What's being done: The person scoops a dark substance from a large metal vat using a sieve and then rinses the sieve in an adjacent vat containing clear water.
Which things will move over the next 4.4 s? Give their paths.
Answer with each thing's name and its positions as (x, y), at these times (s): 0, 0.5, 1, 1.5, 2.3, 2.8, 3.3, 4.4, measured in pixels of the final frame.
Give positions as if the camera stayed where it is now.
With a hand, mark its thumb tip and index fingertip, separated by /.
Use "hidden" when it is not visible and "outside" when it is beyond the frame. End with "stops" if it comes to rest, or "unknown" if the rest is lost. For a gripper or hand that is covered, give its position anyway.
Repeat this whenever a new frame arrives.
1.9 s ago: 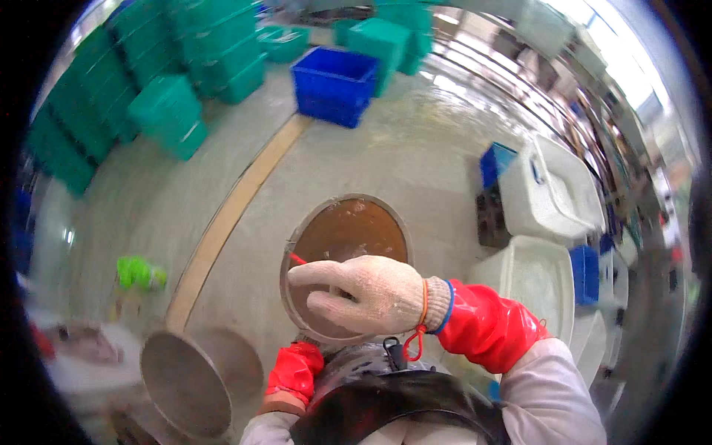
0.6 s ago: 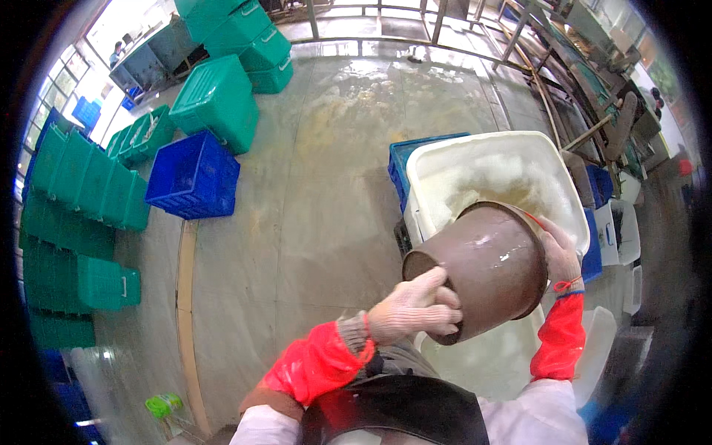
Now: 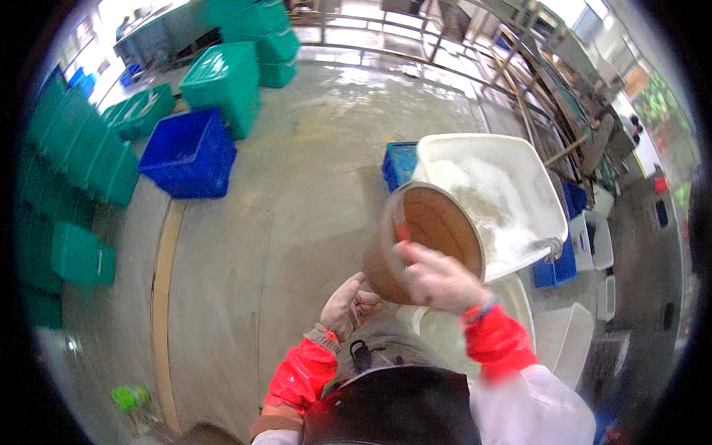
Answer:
brown plastic bucket with red handle: (425, 245) (237, 408) outside outside outside outside outside outside
left hand: (364, 285)/(375, 274) (257, 406)/(266, 400) outside/(280, 439) outside outside outside outside outside
right hand: (415, 272)/(400, 252) (240, 395)/(231, 385) outside outside outside outside outside unknown

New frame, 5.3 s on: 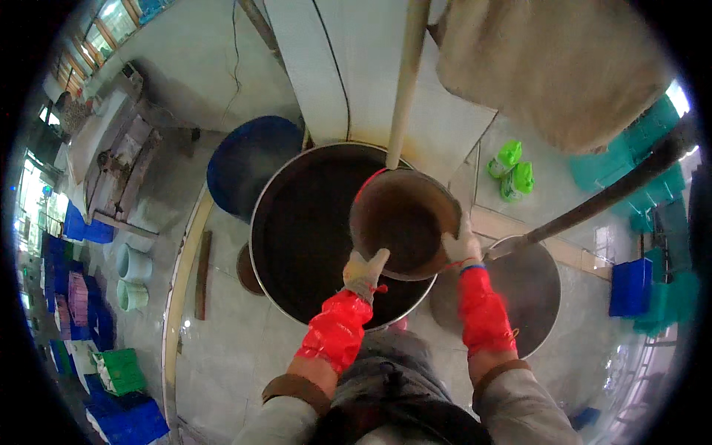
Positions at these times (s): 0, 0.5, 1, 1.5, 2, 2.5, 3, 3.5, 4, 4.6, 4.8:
brown plastic bucket with red handle: (405, 225) (352, 293) (333, 298) (317, 279) (324, 261) (342, 265) (364, 266) (395, 280) (478, 314) (475, 282) (410, 258)
left hand: (380, 253)/(368, 249) (301, 294)/(295, 280) (288, 292)/(285, 276) (271, 282)/(286, 269) (285, 269)/(283, 261) (323, 275)/(299, 272) (332, 275)/(335, 280) (343, 281)/(360, 276) (445, 307)/(429, 299) (484, 285)/(464, 245) (387, 271)/(362, 244)
right hand: (449, 232)/(465, 212) (391, 249)/(400, 225) (382, 257)/(377, 255) (302, 338)/(274, 312) (350, 251)/(355, 254) (368, 257)/(373, 266) (364, 255)/(366, 244) (412, 303)/(398, 260) (533, 290)/(532, 263) (530, 295)/(524, 283) (468, 272)/(461, 248)

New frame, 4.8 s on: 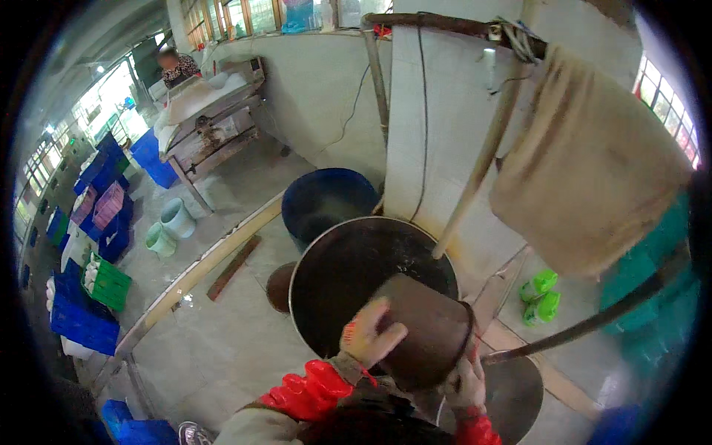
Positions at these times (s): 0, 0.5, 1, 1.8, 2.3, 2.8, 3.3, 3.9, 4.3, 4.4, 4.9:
brown plastic bucket with red handle: (423, 332) (368, 328) (378, 336) (455, 390) (479, 413) (415, 338) (365, 327) (387, 338) (398, 338) (415, 337) (447, 377)
left hand: (402, 331)/(393, 305) (355, 331)/(335, 317) (343, 329)/(346, 338) (390, 364)/(402, 364) (472, 394)/(476, 371) (393, 326)/(388, 303) (344, 325)/(329, 317) (352, 329)/(349, 341) (358, 329)/(369, 336) (369, 323)/(381, 332) (434, 370)/(422, 367)
right hand: (462, 363)/(466, 343) (402, 327)/(403, 319) (387, 322)/(393, 310) (467, 399)/(484, 372) (507, 436)/(519, 429) (451, 370)/(445, 363) (399, 330)/(397, 327) (410, 320)/(408, 319) (421, 326)/(422, 318) (442, 332)/(441, 321) (488, 382)/(485, 374)

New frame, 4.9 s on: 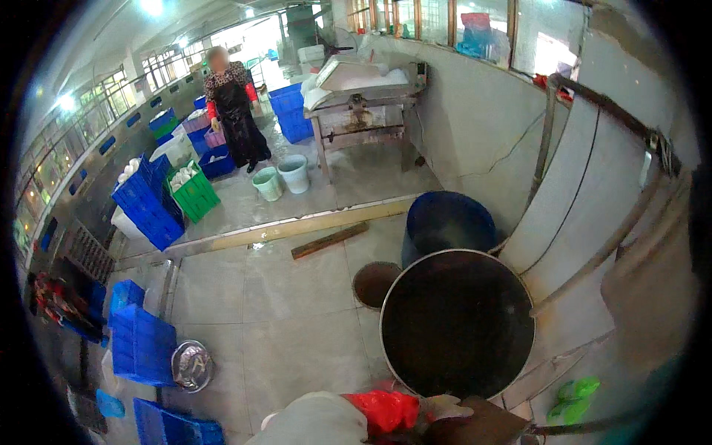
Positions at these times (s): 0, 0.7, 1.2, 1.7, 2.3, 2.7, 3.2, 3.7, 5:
brown plastic bucket with red handle: (478, 424) (504, 394) (409, 305) (372, 273) (288, 279) (238, 289) (223, 268) (221, 254) (212, 268)
left hand: (474, 412)/(460, 406) (504, 407)/(517, 379) (376, 289)/(375, 284) (338, 269)/(341, 273) (268, 260)/(274, 269) (230, 260)/(236, 270) (218, 255)/(228, 262) (227, 245)/(232, 251) (218, 258)/(227, 264)
right hand: (510, 442)/(510, 435) outside (438, 340)/(434, 338) (390, 284)/(391, 286) (287, 303)/(295, 309) (229, 318)/(238, 318) (204, 282)/(214, 286) (200, 258)/(210, 264) (187, 274)/(195, 279)

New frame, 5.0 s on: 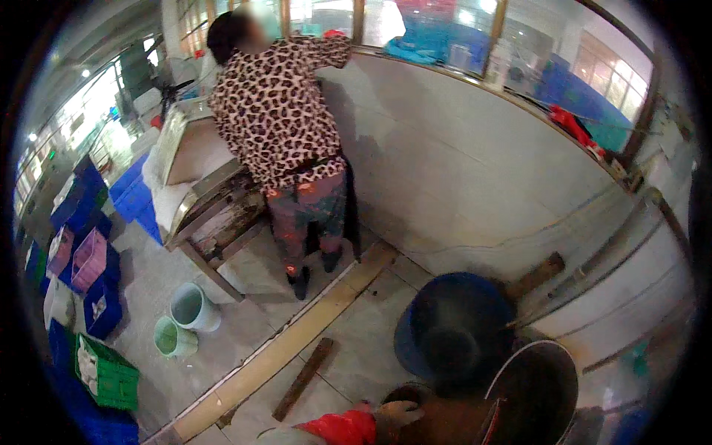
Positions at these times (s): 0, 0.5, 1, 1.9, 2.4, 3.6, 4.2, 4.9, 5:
brown plastic bucket with red handle: (452, 422) outside outside (509, 435) (510, 435) outside (595, 441) (504, 429) (501, 431)
left hand: (423, 414)/(418, 409) outside outside (506, 434)/(491, 425) (474, 439)/outside outside (610, 430)/(605, 419) (501, 435)/(482, 427) (496, 436)/(479, 429)
right hand: outside outside outside (518, 439)/(514, 441) (536, 430)/(531, 426) unknown

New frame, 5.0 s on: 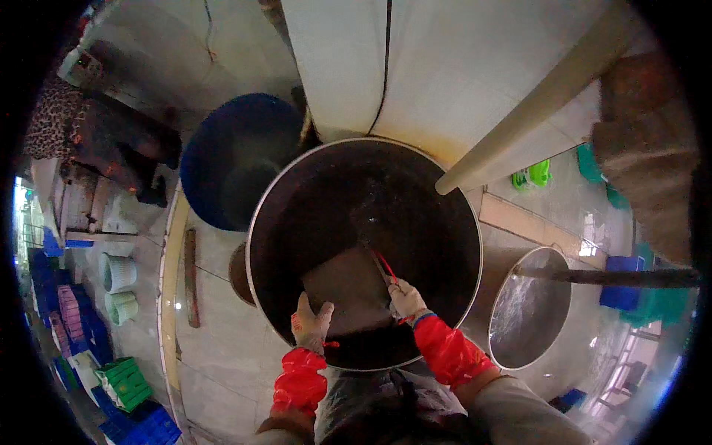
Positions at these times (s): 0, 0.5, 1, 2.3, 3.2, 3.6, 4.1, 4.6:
brown plastic bucket with red handle: (349, 291) (387, 285) (404, 324) (545, 342) (348, 330) (356, 302) (367, 314) (441, 355)
left hand: (331, 303)/(309, 291) (349, 288)/(342, 297) (357, 313)/(360, 310) (559, 337)/(542, 318) (295, 331)/(274, 304) (334, 309)/(321, 295) (328, 313)/(323, 311) (381, 350)/(375, 334)
right hand: (393, 285)/(388, 278) (400, 291)/(401, 277) (403, 395)/(415, 353) (564, 355)/(561, 340) (397, 334)/(387, 316) (389, 299)/(387, 292) (360, 338)/(365, 319) (448, 436)/(457, 399)

